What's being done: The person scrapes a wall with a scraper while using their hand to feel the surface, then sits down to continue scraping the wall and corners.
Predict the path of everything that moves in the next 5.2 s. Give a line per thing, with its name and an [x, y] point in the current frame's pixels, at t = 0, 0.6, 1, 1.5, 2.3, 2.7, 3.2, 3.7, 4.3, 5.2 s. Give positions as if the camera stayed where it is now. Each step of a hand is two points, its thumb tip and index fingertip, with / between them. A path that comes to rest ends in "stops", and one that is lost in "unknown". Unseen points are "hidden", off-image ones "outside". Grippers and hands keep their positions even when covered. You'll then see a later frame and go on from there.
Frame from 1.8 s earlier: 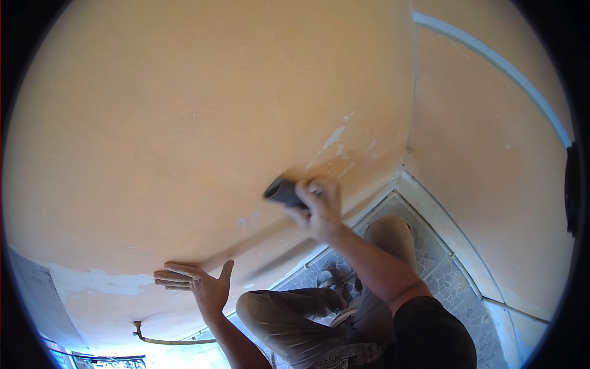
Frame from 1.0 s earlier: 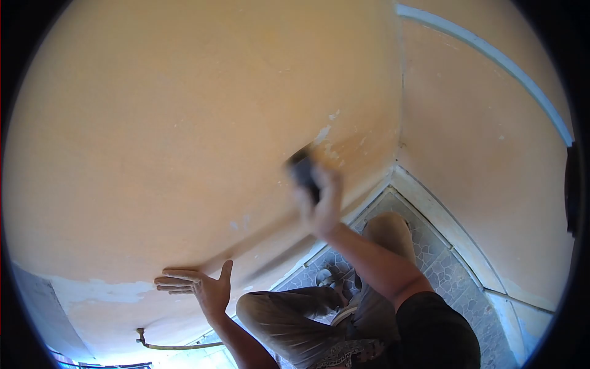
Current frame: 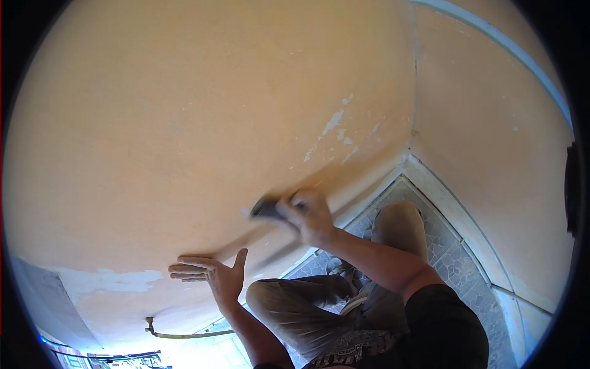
folded black sandpaper: [277, 208] [305, 172] [280, 199] [274, 207] [335, 151] [374, 139] [354, 140] [282, 193] [319, 156] [282, 187]
left hand: [249, 252]/[192, 256] [243, 256]/[182, 263] [246, 255]/[186, 261] unknown
right hand: [285, 208]/[292, 193] [311, 174]/[324, 153] [290, 196]/[301, 177] [286, 203]/[289, 188] [324, 161]/[342, 143] [372, 131]/[385, 125] [345, 149]/[362, 134] [293, 195]/[303, 173] [310, 173]/[331, 147] [292, 198]/[294, 175]

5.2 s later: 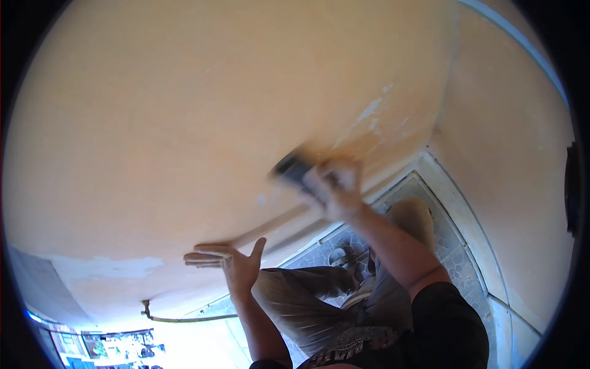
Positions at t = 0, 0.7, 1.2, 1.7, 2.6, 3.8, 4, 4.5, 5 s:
folded black sandpaper: [302, 175] [372, 135] [337, 157] [299, 181] [297, 190] [375, 131] [300, 184] [362, 137] [374, 136]
left hand: [264, 241]/[205, 247] [268, 239]/[197, 247] [266, 239]/[197, 246] [265, 238]/[197, 247] [265, 237]/[200, 247] [268, 238]/[199, 248] [269, 240]/[211, 244] [267, 240]/[222, 242] [268, 237]/[203, 247]
right hand: [311, 187]/[318, 163] [348, 153]/[381, 131] [328, 171]/[354, 143] [306, 193]/[318, 165] [304, 194]/[310, 176] [354, 146]/[384, 124] [310, 186]/[320, 160] [337, 158]/[361, 133] [356, 150]/[387, 129]

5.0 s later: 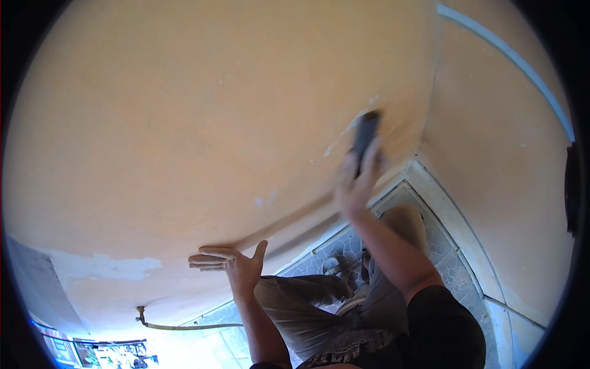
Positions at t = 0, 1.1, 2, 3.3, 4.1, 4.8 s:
folded black sandpaper: [363, 145] [276, 205] [282, 200] [276, 265] [250, 265] [259, 267]
left hand: [265, 243]/[202, 251] [267, 242]/[203, 248] [269, 242]/[202, 251] [264, 278]/[244, 253] [239, 269]/[223, 261] [249, 266]/[245, 263]
right hand: [347, 157]/[375, 137] [290, 209]/[295, 181] [294, 204]/[297, 185] [276, 250]/[267, 263] [288, 266]/[270, 251] [276, 261]/[274, 260]

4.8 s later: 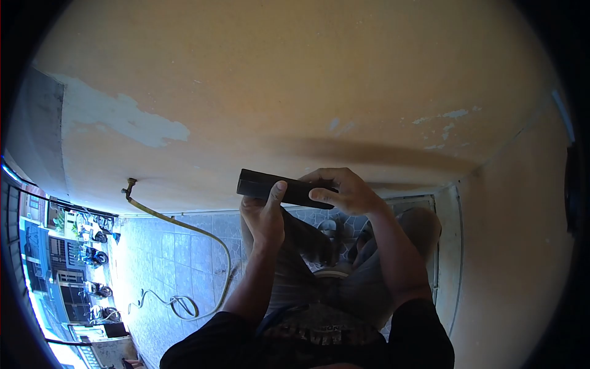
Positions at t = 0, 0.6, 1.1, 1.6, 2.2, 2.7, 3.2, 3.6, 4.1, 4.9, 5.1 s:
folded black sandpaper: [288, 189] [294, 180] [301, 193] [294, 172] [291, 170] [292, 172] [298, 176] [308, 187] [482, 135] [450, 138] [452, 134]
left hand: [279, 182]/[275, 179] [294, 187]/[287, 176] [305, 193]/[296, 180] [298, 182]/[287, 167] [293, 182]/[292, 166] [289, 183]/[294, 160] [292, 185]/[300, 164] [294, 190]/[302, 163] [261, 172]/[221, 142] [274, 176]/[232, 142] [275, 175]/[233, 142]
right hand: [310, 192]/[304, 190] [316, 187]/[309, 179] [316, 187]/[307, 173] [311, 185]/[313, 171] [309, 187]/[312, 173] [316, 180]/[312, 169] [325, 179]/[316, 174] [330, 191]/[315, 184] [485, 162]/[472, 128] [430, 141]/[471, 144] [429, 137]/[468, 135]

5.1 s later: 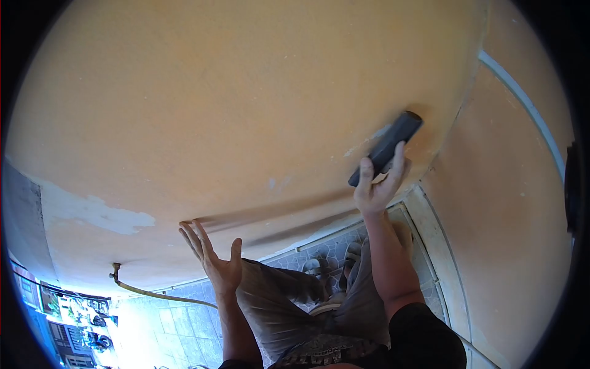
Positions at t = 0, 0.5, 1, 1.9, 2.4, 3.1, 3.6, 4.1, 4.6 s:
folded black sandpaper: [386, 149] [319, 169] [338, 165] [380, 149] [317, 119] [244, 211] [288, 192] [289, 193] [257, 215]
left hand: [238, 239]/[193, 219] [244, 222]/[207, 216] [252, 226]/[226, 221] [261, 230]/[239, 223] [263, 225]/[232, 220] [260, 225]/[224, 221] [253, 224]/[226, 217] [253, 226]/[229, 219] [253, 228]/[228, 222]
right hand: [365, 160]/[402, 143] [333, 177]/[366, 154] [330, 178]/[361, 156] [356, 160]/[381, 147] [293, 141]/[334, 110] [256, 210]/[248, 196] [297, 192]/[296, 176] [293, 193]/[296, 174] [270, 210]/[264, 198]

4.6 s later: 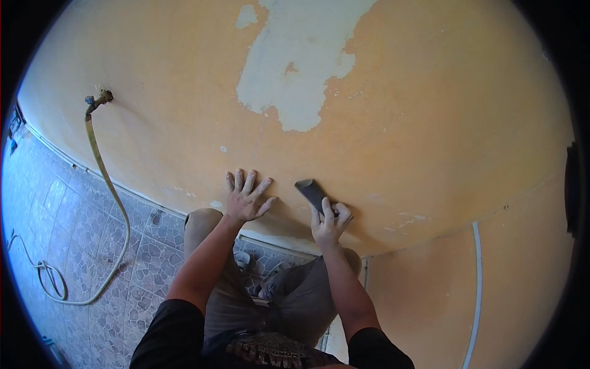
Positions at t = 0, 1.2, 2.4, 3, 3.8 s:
folded black sandpaper: [316, 197] [396, 190] [309, 256] [285, 185] [313, 110]
left hand: [273, 198]/[269, 178] [269, 201]/[268, 181] [303, 255]/[308, 249] [296, 199]/[289, 176] [321, 139]/[324, 116]
right hand: [325, 202]/[344, 194] [377, 194]/[399, 192] [322, 249]/[300, 250] [348, 208]/[373, 201] [338, 208]/[367, 203]

